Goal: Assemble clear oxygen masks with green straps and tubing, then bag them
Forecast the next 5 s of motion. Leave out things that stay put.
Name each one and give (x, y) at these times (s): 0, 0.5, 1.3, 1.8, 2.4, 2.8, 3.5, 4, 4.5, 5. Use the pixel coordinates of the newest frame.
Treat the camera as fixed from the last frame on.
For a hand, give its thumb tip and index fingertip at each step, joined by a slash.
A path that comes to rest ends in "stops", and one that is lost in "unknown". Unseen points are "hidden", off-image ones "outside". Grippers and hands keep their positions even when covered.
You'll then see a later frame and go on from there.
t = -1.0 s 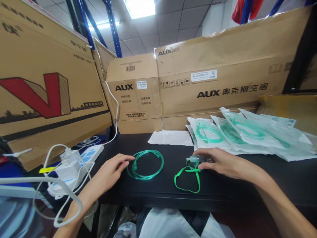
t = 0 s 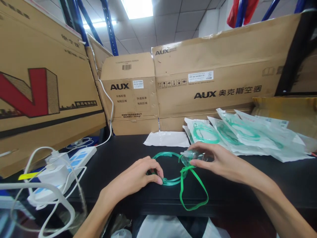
clear oxygen mask with green strap: (192, 158) (189, 158) (185, 157) (187, 157) (186, 158) (187, 158) (189, 163) (189, 163) (188, 161) (184, 155)
coil of green tubing: (167, 169) (163, 171) (163, 172) (164, 171) (164, 171) (165, 172) (166, 176) (167, 176) (167, 178) (169, 178)
left hand: (162, 179)/(162, 179) (170, 160)/(172, 158) (172, 156)/(174, 156) (174, 153)/(176, 158) (171, 153)/(174, 156) (171, 151)/(175, 155) (175, 156)/(178, 156) (173, 155)/(177, 157) (171, 157)/(177, 160) (173, 154)/(174, 162)
right hand: (191, 162)/(188, 153) (187, 163)/(184, 151) (180, 160)/(178, 154) (183, 161)/(180, 151) (183, 160)/(181, 153) (180, 154)/(186, 166) (182, 162)/(194, 172) (183, 161)/(192, 171) (183, 162)/(186, 165) (183, 159)/(180, 152)

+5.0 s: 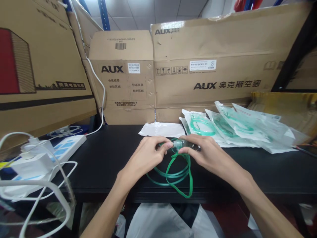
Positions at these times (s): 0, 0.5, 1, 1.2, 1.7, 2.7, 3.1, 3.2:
clear oxygen mask with green strap: (182, 145) (179, 141) (180, 145) (179, 146) (179, 151) (183, 149) stops
left hand: (170, 143)/(171, 151) (166, 139)/(167, 149) (164, 141)/(169, 147) (164, 141)/(169, 148) (164, 144)/(168, 151) (171, 144)/(174, 146) (169, 144)/(173, 147) (168, 144)/(173, 147)
right hand: (181, 149)/(178, 142) (180, 147)/(176, 136) (179, 148)/(178, 145) (178, 148)/(179, 150) (177, 148)/(186, 159) (181, 148)/(189, 157) (180, 148)/(188, 155) (180, 148)/(186, 153)

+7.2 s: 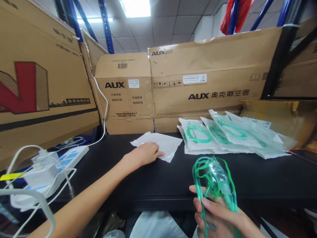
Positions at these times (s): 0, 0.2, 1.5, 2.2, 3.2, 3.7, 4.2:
clear oxygen mask with green strap: (217, 175) (215, 176) (206, 180) (195, 183) (174, 168) (165, 161) (166, 162)
coil of green tubing: (214, 193) (213, 195) (207, 199) (203, 212) (181, 180) (172, 167) (171, 169)
white and clear pouch: (158, 145) (157, 150) (168, 165) (169, 164) (168, 175) (175, 174) (176, 179)
left hand: (164, 154)/(158, 155) (160, 157)/(154, 158) (176, 167)/(174, 178) (187, 175)/(195, 176) (192, 181)/(202, 183) (206, 187)/(205, 189) (195, 199)/(196, 182)
right hand: (201, 197)/(191, 188) (200, 198)/(189, 190) (202, 196)/(184, 209) (187, 191)/(189, 236) unknown

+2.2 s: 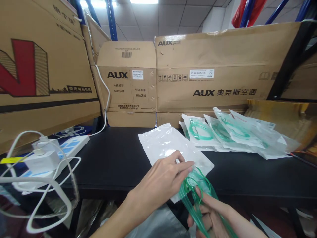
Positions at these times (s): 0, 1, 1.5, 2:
clear oxygen mask with green strap: (197, 177) (176, 162) (168, 155) (168, 155)
coil of green tubing: (204, 205) (183, 173) (175, 161) (173, 163)
white and clear pouch: (173, 157) (172, 167) (181, 167) (180, 172)
left hand: (190, 168)/(198, 170) (196, 175)/(204, 177) (210, 181)/(208, 183) (197, 192)/(198, 176)

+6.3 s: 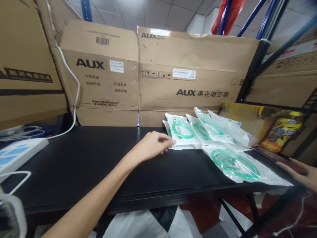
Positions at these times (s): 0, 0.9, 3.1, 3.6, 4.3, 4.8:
red smartphone: (278, 158) (285, 157) hidden hidden hidden hidden
white and clear pouch: (182, 130) (181, 128) (146, 168) (152, 165) (158, 165) (162, 167)
oxygen mask with attached green tubing: (182, 130) (182, 128) (145, 163) (149, 161) (157, 162) (162, 166)
left hand: (172, 144)/(170, 148) (173, 124)/(171, 129) (138, 155)/(140, 146) (136, 156)/(138, 147) (140, 149)/(143, 139) (133, 157)/(135, 156)
right hand: (278, 162)/(281, 162) (288, 164)/(297, 149) unknown

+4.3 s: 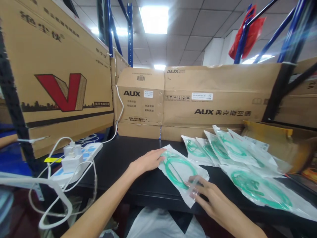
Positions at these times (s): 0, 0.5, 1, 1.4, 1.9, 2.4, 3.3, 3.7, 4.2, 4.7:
white and clear pouch: (181, 173) (184, 176) (176, 169) (169, 168) (160, 155) (153, 146) (169, 145) (172, 145) stops
oxygen mask with attached green tubing: (179, 170) (183, 175) (175, 166) (202, 177) (204, 181) (199, 181) (197, 181) (185, 179) (174, 179) (169, 179)
left hand: (166, 158)/(167, 150) (160, 163)/(161, 163) (158, 157)/(159, 158) (156, 163)/(154, 156) (155, 156)/(154, 154) (166, 153)/(165, 149) (160, 144)/(160, 141) (163, 150)/(162, 146) (164, 163)/(160, 161) (162, 156)/(162, 159)
right hand: (191, 193)/(185, 188) (201, 195)/(195, 179) (197, 190)/(187, 179) (218, 193)/(216, 197) (216, 205)/(212, 191) (216, 203)/(215, 199) (216, 203)/(216, 201) (204, 201)/(205, 199) (181, 170)/(177, 167) (167, 164)/(164, 167)

